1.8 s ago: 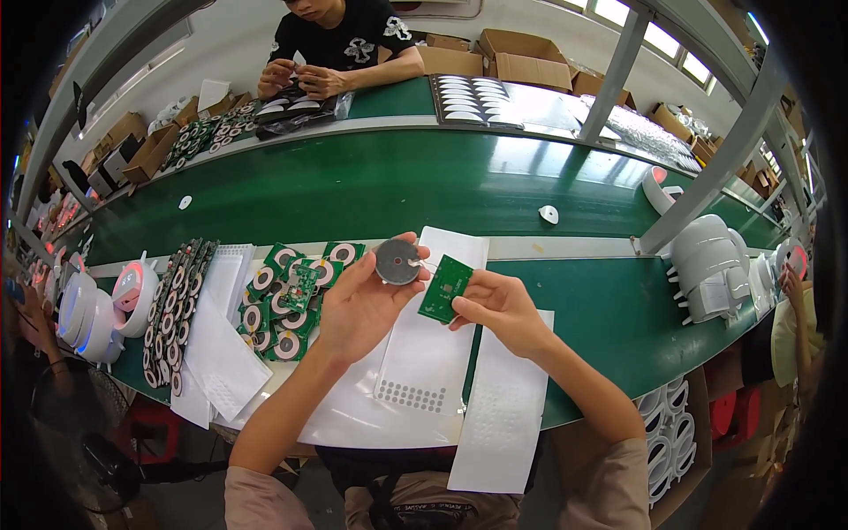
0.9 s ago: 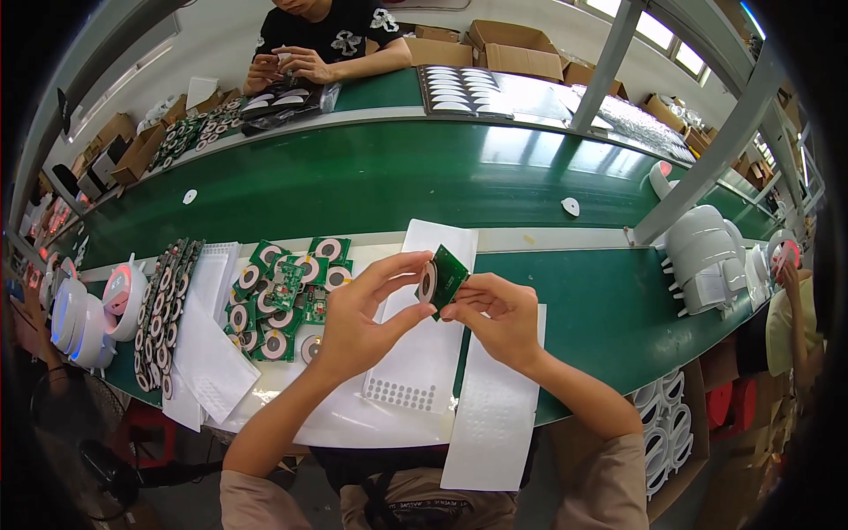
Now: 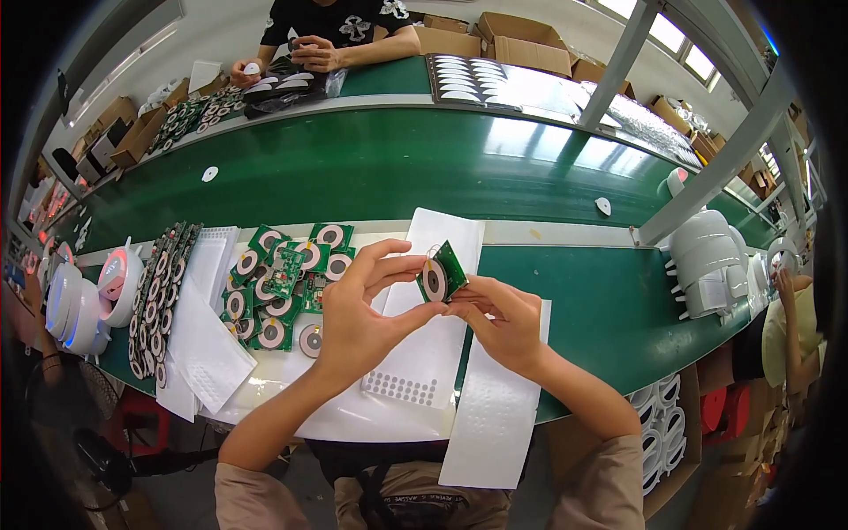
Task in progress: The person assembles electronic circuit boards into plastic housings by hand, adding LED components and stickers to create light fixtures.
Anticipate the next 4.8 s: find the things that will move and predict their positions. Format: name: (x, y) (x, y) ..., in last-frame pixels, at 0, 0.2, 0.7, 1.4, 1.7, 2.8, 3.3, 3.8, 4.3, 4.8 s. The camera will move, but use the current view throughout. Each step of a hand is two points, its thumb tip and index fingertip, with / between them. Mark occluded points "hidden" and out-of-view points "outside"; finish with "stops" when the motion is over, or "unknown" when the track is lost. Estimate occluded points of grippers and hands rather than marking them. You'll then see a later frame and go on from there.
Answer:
green circuit board with round coil: (443, 274) (442, 277) (439, 282) (451, 273) (440, 278) (436, 292) (433, 280) (438, 280) (436, 278) (199, 275)
left hand: (438, 307)/(408, 246) (440, 310)/(411, 246) (438, 313)/(413, 248) (435, 293)/(420, 243) (421, 282)/(420, 270) (425, 295)/(426, 276) (415, 274)/(421, 259) (421, 282)/(423, 278) (419, 276)/(422, 282) (191, 275)/(188, 261)
right hand: (450, 306)/(453, 278) (449, 307)/(453, 283) (449, 309)/(450, 286) (457, 281)/(460, 280) (448, 289)/(453, 289) (443, 293)/(437, 303) (455, 299)/(456, 262) (456, 286)/(448, 272) (452, 280)/(446, 273) (456, 293)/(454, 279)

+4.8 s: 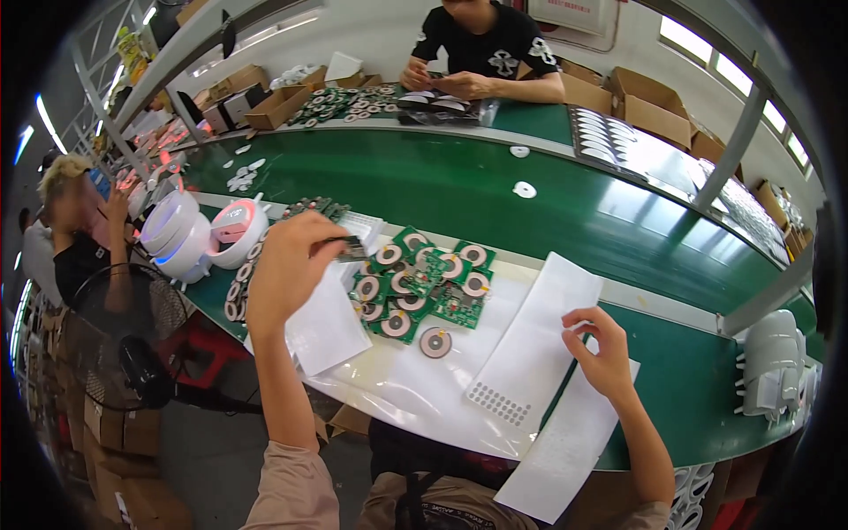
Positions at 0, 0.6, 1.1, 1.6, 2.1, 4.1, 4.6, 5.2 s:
green circuit board with round coil: (350, 249) (384, 263) hidden hidden hidden hidden hidden hidden
green circuit board with round coil: (457, 305) (457, 305) (457, 305) (457, 305) (462, 308) (558, 364) stops
left hand: (342, 247)/(343, 234) (369, 285)/(378, 266) (423, 285)/(443, 230) (416, 305)/(441, 249) (450, 358)/(451, 322) (353, 326)/(354, 267) (356, 284)/(353, 245) (375, 287)/(379, 240)
right hand: (568, 334)/(570, 321) (556, 345)/(556, 341) (552, 350)/(552, 345) (551, 351)/(549, 346) (550, 352)/(549, 348) (560, 365)/(559, 361) stops

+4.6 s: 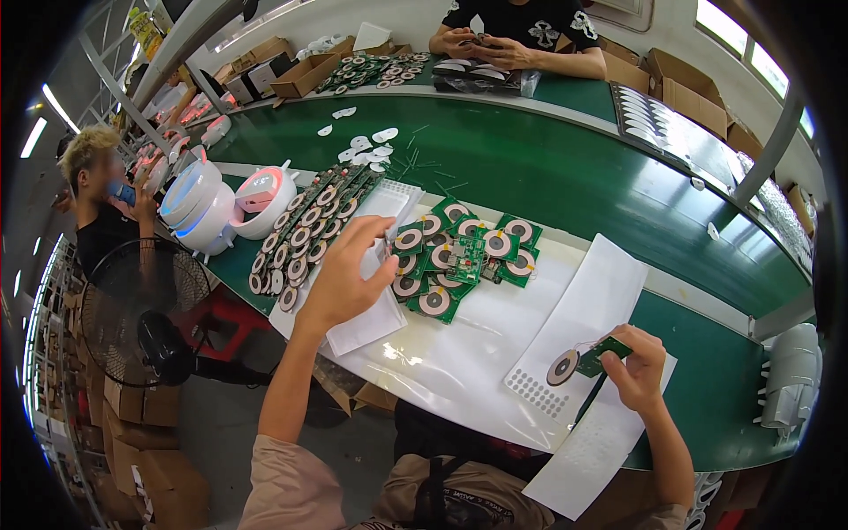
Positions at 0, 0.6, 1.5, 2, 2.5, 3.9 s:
green circuit board with round coil: (603, 355) (597, 357) (592, 357) (591, 356) (591, 356) (602, 307)
green circuit board with chips: (466, 256) (466, 256) (453, 249) (425, 226) hidden (434, 250)
left hand: (391, 259)/(388, 216) (411, 262)/(416, 211) (454, 281)/(461, 225) (438, 244)/(431, 194) (483, 284)/(508, 226) (600, 298)/(603, 292)
right hand: (602, 357)/(602, 353) (598, 357)/(597, 355) (595, 358)/(593, 354) (594, 356)/(593, 352) (594, 354)/(594, 352) (627, 309)/(638, 287)

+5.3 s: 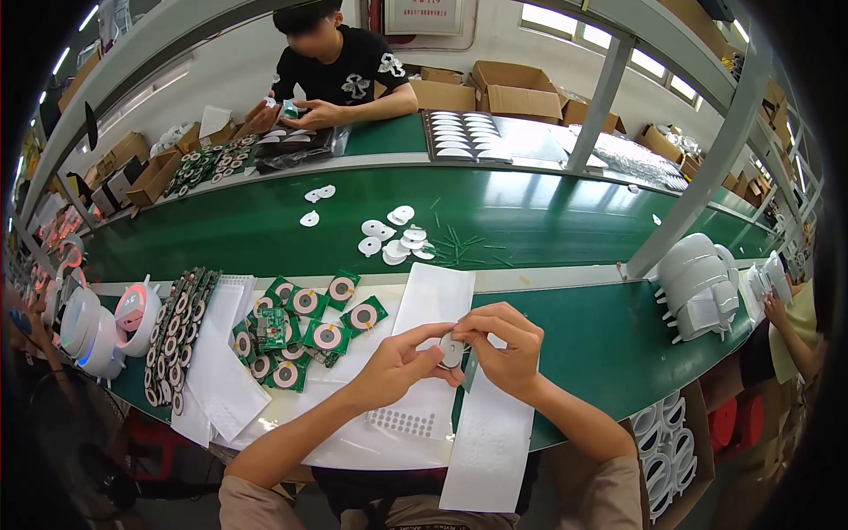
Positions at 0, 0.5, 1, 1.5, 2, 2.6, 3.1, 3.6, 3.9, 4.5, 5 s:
green circuit board with round coil: (468, 367) (373, 290) (429, 331) (444, 322) (435, 317) (433, 320) (433, 321) (445, 319) (440, 327) (445, 334) (431, 325)
white round adhesive backing: (450, 351) (450, 362) (523, 215) stops
left hand: (441, 352)/(457, 330) (351, 276)/(382, 275) (371, 290)/(410, 285) (401, 316)/(419, 291) (426, 345)/(421, 311) (425, 347)/(424, 321) (423, 344)/(428, 321) (426, 337)/(422, 308) (423, 340)/(425, 325) (431, 345)/(429, 326) (424, 332)/(421, 325)
right hand: (464, 330)/(462, 328) (469, 340)/(461, 326) (460, 323)/(454, 278) (451, 329)/(450, 315) (444, 337)/(444, 315) (443, 342)/(443, 316) (443, 342)/(443, 317) (455, 324)/(453, 313) (451, 335)/(451, 319) (448, 340)/(445, 331) (445, 336)/(440, 329)

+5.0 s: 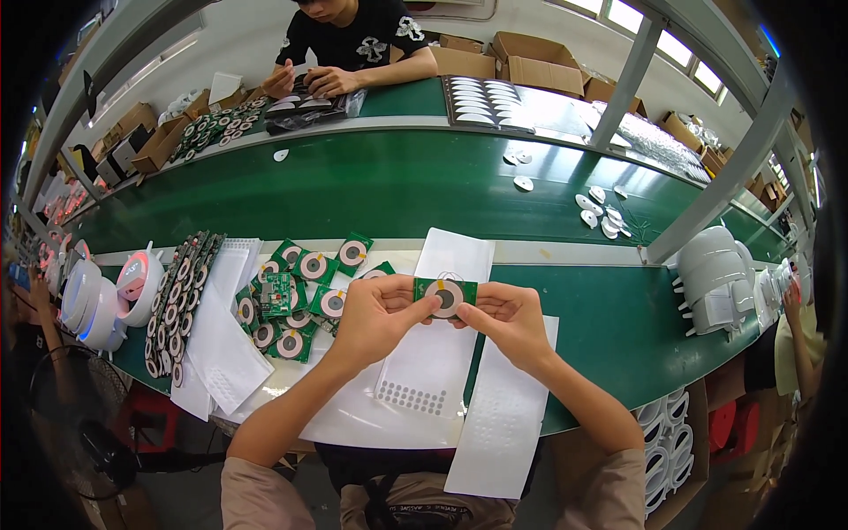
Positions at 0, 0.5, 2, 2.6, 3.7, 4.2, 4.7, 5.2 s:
green circuit board with round coil: (445, 295) (445, 295) (400, 284) hidden hidden hidden hidden hidden
strip of joined green circuit boards: hidden hidden hidden hidden (157, 222) (358, 257) (392, 258) (383, 278)
small green circuit board with white-backed coil: hidden hidden hidden hidden hidden (463, 268) (497, 268) (482, 283)
left hand: (437, 303)/(434, 295) (433, 302)/(434, 290) (311, 226)/(308, 229) (222, 237)/(224, 236) (159, 241)/(159, 240) (414, 282)/(431, 259) (410, 271)/(400, 247) (410, 293)/(397, 275)
right hand: (460, 308)/(455, 300) (459, 306)/(452, 297) (413, 289)/(406, 274) (515, 270)/(516, 269) (491, 278)/(492, 278) (443, 280)/(442, 249) (473, 272)/(469, 254) (455, 289)/(450, 271)

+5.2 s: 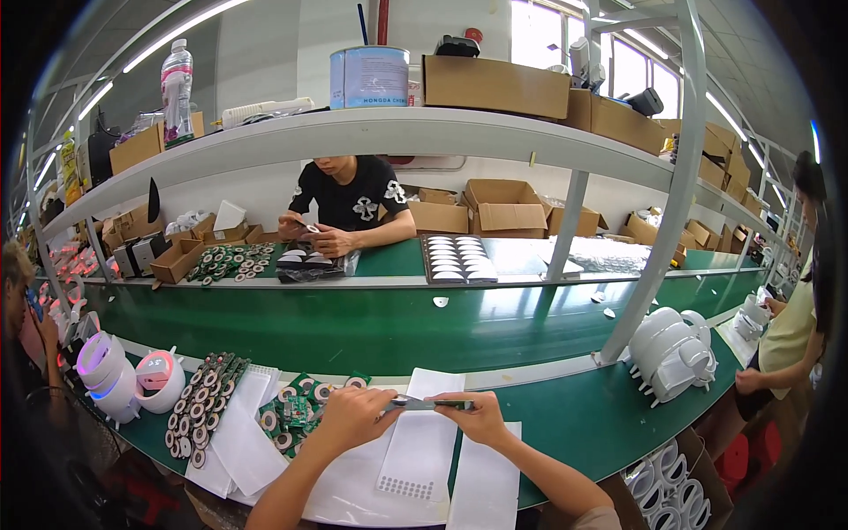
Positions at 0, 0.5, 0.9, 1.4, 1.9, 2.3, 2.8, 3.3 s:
strip of joined green circuit boards: (380, 403) (387, 406) (380, 413) (387, 411) (392, 408) (375, 393) (326, 388) (392, 433)
small green circuit board with white-backed coil: (454, 403) (452, 408) (441, 410) (441, 415) (445, 410) (472, 381) (436, 424) (432, 422)
left hand: (401, 413)/(391, 401) (406, 416)/(383, 411) (413, 422)/(407, 378) (412, 419)/(411, 403) (416, 412)/(410, 392) (380, 398)/(373, 367) (333, 373)/(326, 343) (409, 428)/(415, 388)
right hand: (435, 409)/(430, 396) (432, 413)/(432, 401) (425, 416)/(422, 401) (429, 420)/(420, 407) (437, 406)/(430, 392) (463, 376)/(455, 369) (428, 422)/(424, 420) (424, 421)/(422, 407)

